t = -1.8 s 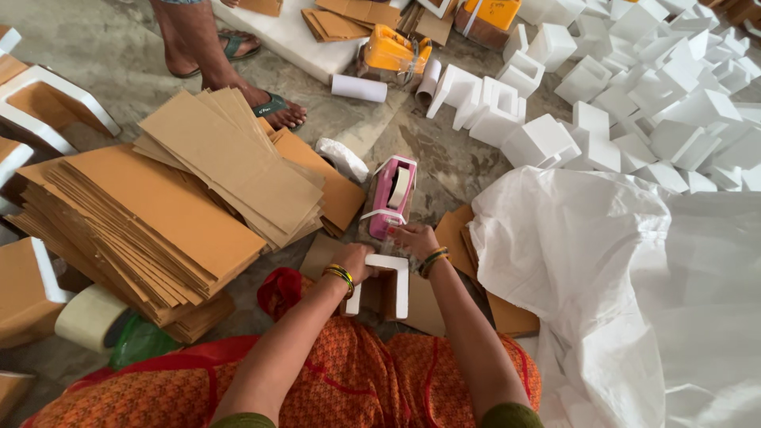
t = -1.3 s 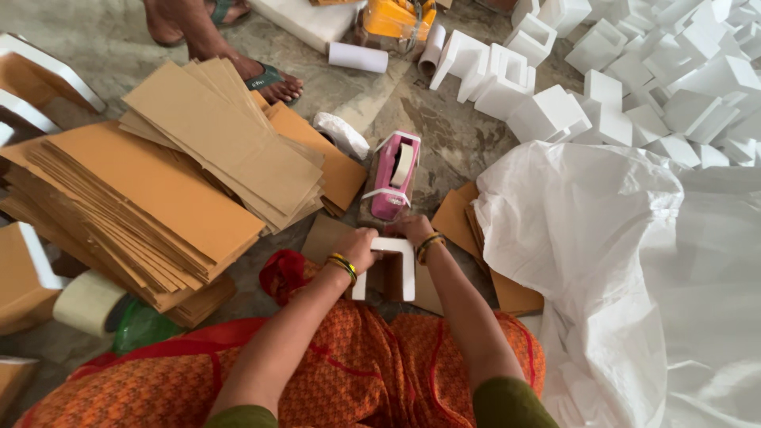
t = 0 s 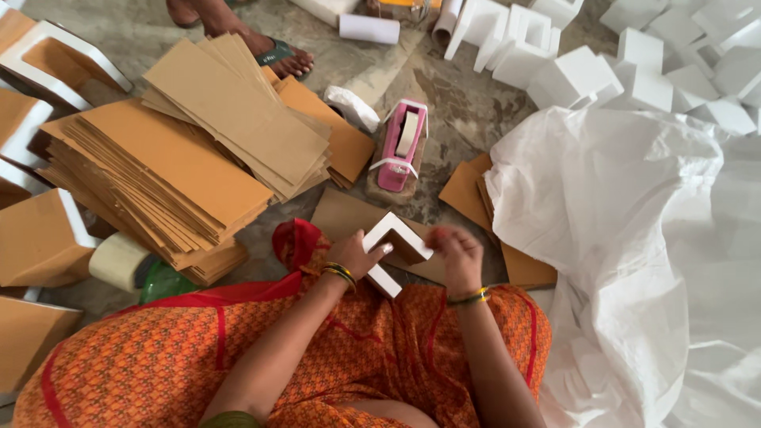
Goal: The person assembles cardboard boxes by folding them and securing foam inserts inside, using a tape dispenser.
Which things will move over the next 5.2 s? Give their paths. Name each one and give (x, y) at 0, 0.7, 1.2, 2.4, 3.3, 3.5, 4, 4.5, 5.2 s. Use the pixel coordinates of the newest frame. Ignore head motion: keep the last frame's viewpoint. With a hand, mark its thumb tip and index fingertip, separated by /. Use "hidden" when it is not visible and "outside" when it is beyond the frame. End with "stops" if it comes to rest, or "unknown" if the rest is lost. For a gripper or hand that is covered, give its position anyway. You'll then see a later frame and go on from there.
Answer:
large white plastic sack: (601, 214) (601, 214) (601, 214) (601, 214) (594, 207) (662, 232) (644, 237) (636, 233) (639, 227)
left hand: (385, 249)/(362, 243) (365, 217)/(375, 226) (343, 211)/(368, 223) (327, 225)/(324, 226) (350, 238)/(345, 240) (348, 239)/(341, 239) (342, 244)/(334, 243) (335, 251)/(328, 250) (339, 246)/(334, 246)
right hand: (444, 233)/(435, 230) (383, 223)/(385, 234) (365, 250)/(376, 252) (567, 283)/(564, 271) (604, 252)/(608, 259) (729, 305)/outside (625, 292)/(624, 288) (637, 275)/(639, 271) (639, 245)/(647, 238)

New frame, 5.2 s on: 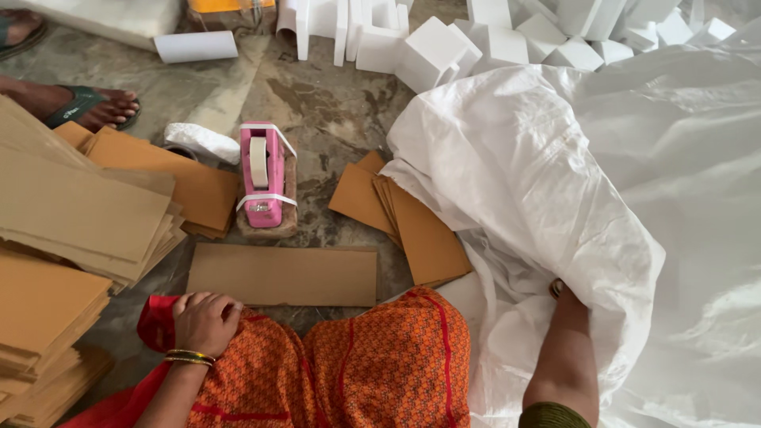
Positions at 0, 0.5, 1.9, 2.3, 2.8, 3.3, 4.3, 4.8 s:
large white plastic sack: (529, 196) (514, 192) (510, 194) (534, 198) (511, 214) (471, 237) stops
white U-shaped foam insert: hidden hidden hidden hidden hidden (510, 183) (287, 275) (293, 266)
white U-shaped foam insert: hidden hidden hidden hidden hidden (479, 128) (312, 219) (316, 223)
left hand: (238, 304)/(233, 305) (236, 301)/(229, 303) (232, 300)/(228, 303) (233, 297)/(228, 300) (234, 298)/(230, 301) (232, 298)/(229, 300) (220, 295)/(222, 272) (272, 264)/(240, 235)
right hand: (538, 207)/(543, 198) (557, 214)/(567, 201) (528, 203)/(546, 184) (554, 201)/(578, 177) (490, 267)/(499, 231) (519, 191)/(553, 169) (332, 250)/(341, 223) (339, 255)/(339, 241)

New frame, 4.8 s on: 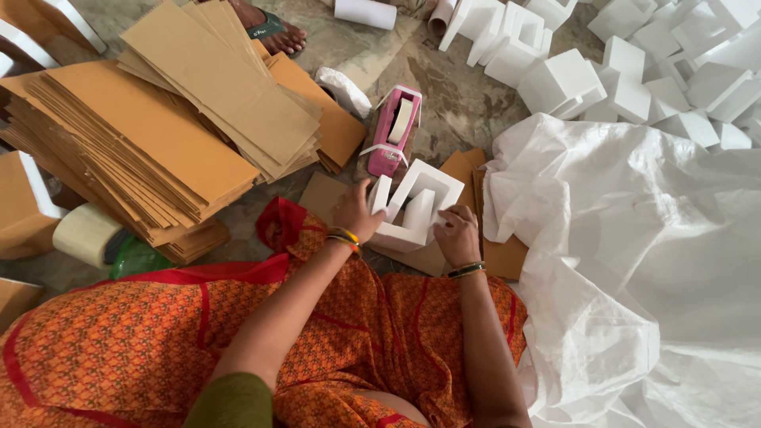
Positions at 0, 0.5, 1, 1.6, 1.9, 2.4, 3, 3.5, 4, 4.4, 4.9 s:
white U-shaped foam insert: (398, 220) (386, 245) (416, 224) (397, 230) (397, 230) (402, 226) (425, 226) (409, 222) (383, 228) (383, 230) (376, 229)
white U-shaped foam insert: (428, 193) (435, 189) (477, 212) (477, 212) (477, 212) (477, 212) (499, 203) (463, 175) (463, 175) (535, 147) (469, 107)
long brown cardboard strip: (363, 218) (363, 218) (363, 218) (353, 216) (352, 212) (356, 208) (366, 214) (359, 207) (345, 204) (345, 204) (415, 236)
left hand: (383, 212)/(366, 179) (363, 242)/(358, 210) (384, 244)/(378, 214) (325, 208)/(308, 187) (324, 206)/(309, 187) (330, 195)/(306, 172) (339, 194)/(329, 182) (339, 192)/(331, 180) (373, 222)/(350, 199) (368, 228)/(350, 198) (356, 230)/(345, 190)
right hand: (438, 226)/(441, 214) (459, 197)/(490, 189) (423, 226)/(458, 206) (412, 236)/(437, 217) (411, 235)/(437, 218) (418, 229)/(443, 215) (452, 230)/(475, 212) (435, 227)/(462, 207) (406, 223)/(425, 200) (542, 214)/(585, 215) (418, 220)/(414, 194)

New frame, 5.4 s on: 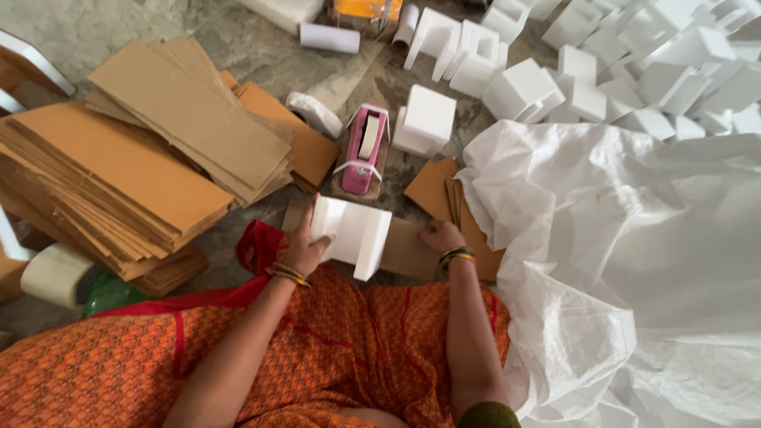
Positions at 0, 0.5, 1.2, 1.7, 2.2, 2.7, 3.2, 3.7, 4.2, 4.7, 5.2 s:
large white plastic sack: (559, 244) (559, 244) (559, 244) (559, 244) (559, 244) (579, 217) (572, 233) stops
white U-shaped foam insert: (351, 235) (351, 232) (366, 237) (371, 236) (370, 234) (370, 238) (369, 236) (369, 238) (368, 236) (371, 236) (373, 233)
long brown cardboard strip: (398, 247) (391, 244) (380, 257) (379, 259) (378, 261) (377, 263) (377, 261) (377, 262) (376, 260) hidden hidden
short orange cardboard strip: (479, 238) (479, 238) (479, 238) (479, 238) (479, 238) (479, 238) (526, 193) (510, 206) (498, 203) (443, 226) (430, 195)
left hand: (331, 237)/(316, 193) (332, 231)/(315, 196) (371, 241)/(356, 194) (358, 279)/(370, 206) (352, 275)/(373, 213) (352, 276)/(371, 211) (353, 276)/(370, 209) (352, 276)/(368, 208) (350, 276)/(367, 205) (355, 274)/(368, 201) (356, 272)/(368, 199)
right hand: (421, 233)/(428, 226) (429, 230)/(428, 230) (382, 258)/(386, 237) (405, 216)/(417, 190) (399, 213)/(396, 198) (588, 224)/(597, 222) (480, 245)/(518, 220) (468, 252)/(512, 224) (476, 262)/(497, 234) (448, 244)/(480, 221) (421, 243)/(452, 210)

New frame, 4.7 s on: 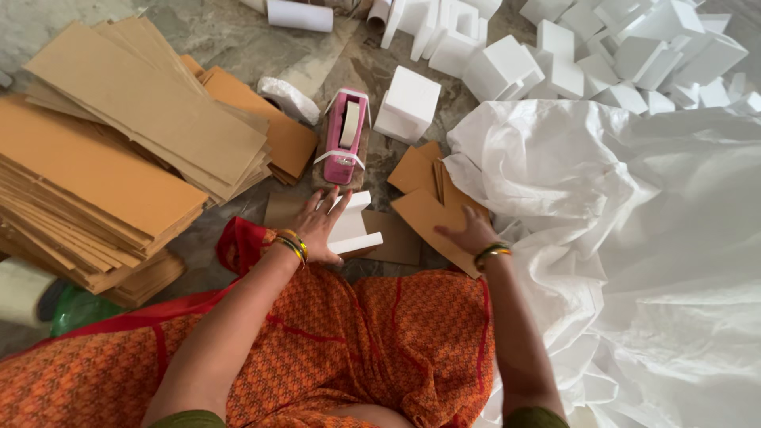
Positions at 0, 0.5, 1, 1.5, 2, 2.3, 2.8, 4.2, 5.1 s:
white U-shaped foam insert: (353, 226) (356, 222) (339, 232) (351, 222) (348, 223) (350, 222) (357, 224) (345, 228) (339, 225)
short orange cardboard strip: (438, 231) (418, 194) (371, 216) (379, 240) (357, 231) (358, 223) (361, 222) (356, 225) (347, 222)
left hand: (339, 266)/(349, 190) (340, 263)/(349, 188) (354, 260)/(335, 186) (340, 241)/(349, 194) (352, 262)/(351, 199) (346, 265)/(349, 194) (351, 271)/(345, 194) (348, 238)/(342, 184) (339, 210)/(336, 192)
right hand: (432, 229)/(462, 204) (404, 230)/(434, 195) (343, 263)/(368, 217) (338, 248)/(333, 231) (351, 256)/(352, 246) (339, 250)/(350, 247) (396, 206)/(391, 203) (362, 211)/(361, 192) (337, 256)/(339, 237)

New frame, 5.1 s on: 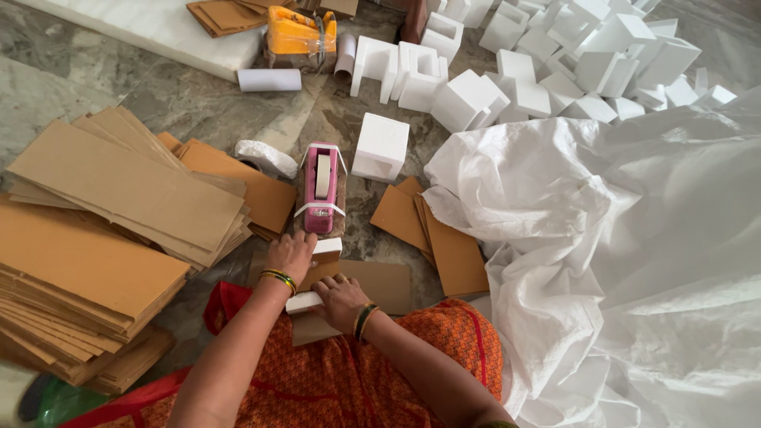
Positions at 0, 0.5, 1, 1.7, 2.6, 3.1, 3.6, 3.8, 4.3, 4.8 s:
white U-shaped foam insert: (314, 276) (316, 271) (320, 272) (324, 270) (327, 275) (326, 276) (325, 276) (325, 275) (329, 277) (336, 275)
long brown cardboard strip: (314, 326) (317, 323) (318, 323) (320, 324) (329, 323) (329, 324) (325, 326) (326, 325) (330, 325) (334, 322)
short orange cardboard strip: (319, 273) (325, 268) (329, 266) (332, 268) (327, 277) (329, 278) (331, 278) (331, 276) (330, 277) (338, 274)
left hand: (313, 260)/(307, 243) (306, 247)/(305, 239) (313, 265)/(320, 225) (315, 252)/(317, 231) (331, 259)/(324, 242) (330, 259)/(325, 240) (340, 266)/(324, 245) (338, 257)/(323, 243) (324, 258)/(322, 247) (322, 250)/(326, 241)
right hand: (314, 309)/(315, 288) (314, 306)/(316, 286) (319, 308)/(320, 286) (319, 309)/(322, 288) (344, 202)/(343, 202) (353, 252)/(344, 248) (347, 265)/(343, 265) (345, 271)/(341, 266) (338, 229)/(337, 229) (341, 239)/(339, 233)

